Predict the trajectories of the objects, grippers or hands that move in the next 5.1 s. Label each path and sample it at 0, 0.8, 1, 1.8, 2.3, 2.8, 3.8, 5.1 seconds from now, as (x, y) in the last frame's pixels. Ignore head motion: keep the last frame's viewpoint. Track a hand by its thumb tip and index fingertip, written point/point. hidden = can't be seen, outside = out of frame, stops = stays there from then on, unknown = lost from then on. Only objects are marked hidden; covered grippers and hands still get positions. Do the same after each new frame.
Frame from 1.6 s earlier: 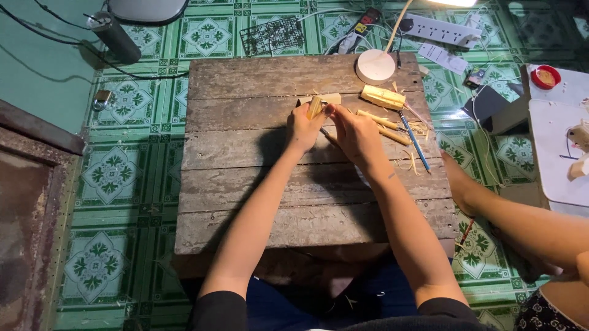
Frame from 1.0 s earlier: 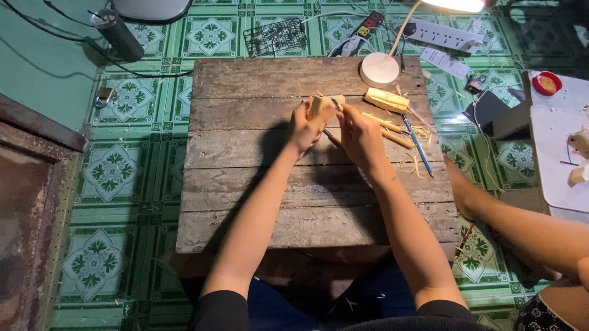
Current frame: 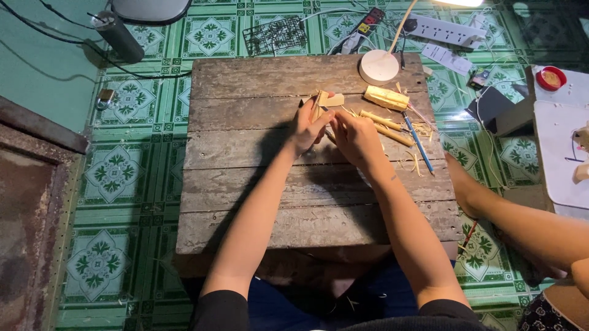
grooved wooden block: (317, 108) (324, 108) (321, 108) (323, 105) (321, 107) (321, 107) (324, 107) (298, 105)
left hand: (336, 110)/(336, 93) (337, 105)/(337, 115) (339, 108)/(338, 104) (335, 107)/(337, 100) (333, 110)/(335, 100) (332, 111)/(335, 103) (332, 105)/(334, 109) (292, 87)/(307, 81)
right hand: (333, 120)/(330, 120) (333, 119)/(329, 113) (334, 121)/(328, 117) (328, 122)/(325, 119) (329, 123)/(325, 121) (326, 125)/(321, 114) (329, 124)/(330, 105) (338, 116)/(334, 109)

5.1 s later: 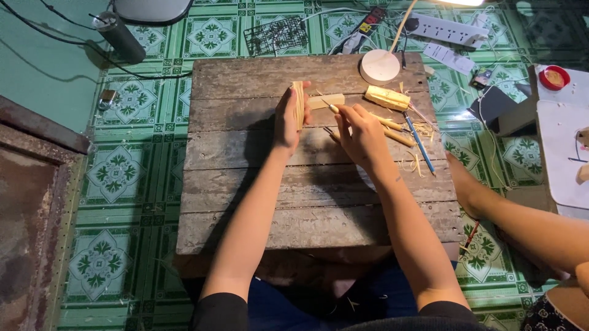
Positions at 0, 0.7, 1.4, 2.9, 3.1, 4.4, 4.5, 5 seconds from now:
grooved wooden block: (298, 105) (317, 102) (314, 106) (310, 107) stops
small wood-handled carving knife: (334, 109) (335, 112) (329, 108) (321, 120) (321, 120) (318, 112) (318, 113) (318, 123)
left hand: (292, 87)/(307, 81) (309, 94)/(311, 79) (314, 98)/(321, 83) (302, 91)/(311, 84) (301, 90)/(310, 84) (308, 93)/(316, 84) (307, 93)/(316, 85) (300, 91)/(310, 84)
right hand: (338, 116)/(334, 109) (335, 118)/(337, 114) (334, 122)/(327, 104) (328, 135)/(321, 116) (329, 136)/(324, 122) (324, 128)/(318, 105) (324, 130)/(319, 108) (325, 138)/(322, 119)

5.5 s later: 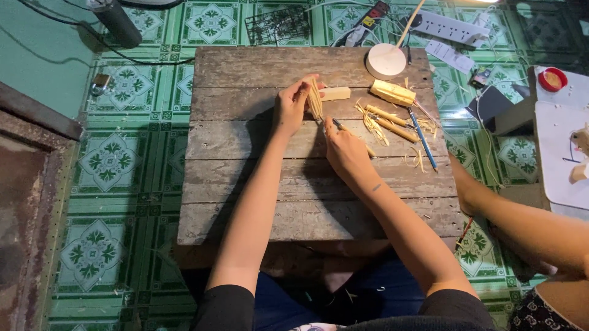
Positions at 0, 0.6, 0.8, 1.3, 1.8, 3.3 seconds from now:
small wood-handled carving knife: (324, 124) (330, 107) (329, 99) (323, 99) (322, 104) (326, 107)
left hand: (307, 80)/(315, 74) (311, 81)/(319, 75) (313, 82)/(321, 75) (313, 81)/(322, 79) (316, 78)/(324, 78) (321, 82)/(330, 75)
right hand: (332, 139)/(328, 117) (335, 124)/(333, 103) (331, 112)/(330, 90) (328, 113)/(323, 87) (328, 122)/(324, 93) (328, 120)/(327, 97)

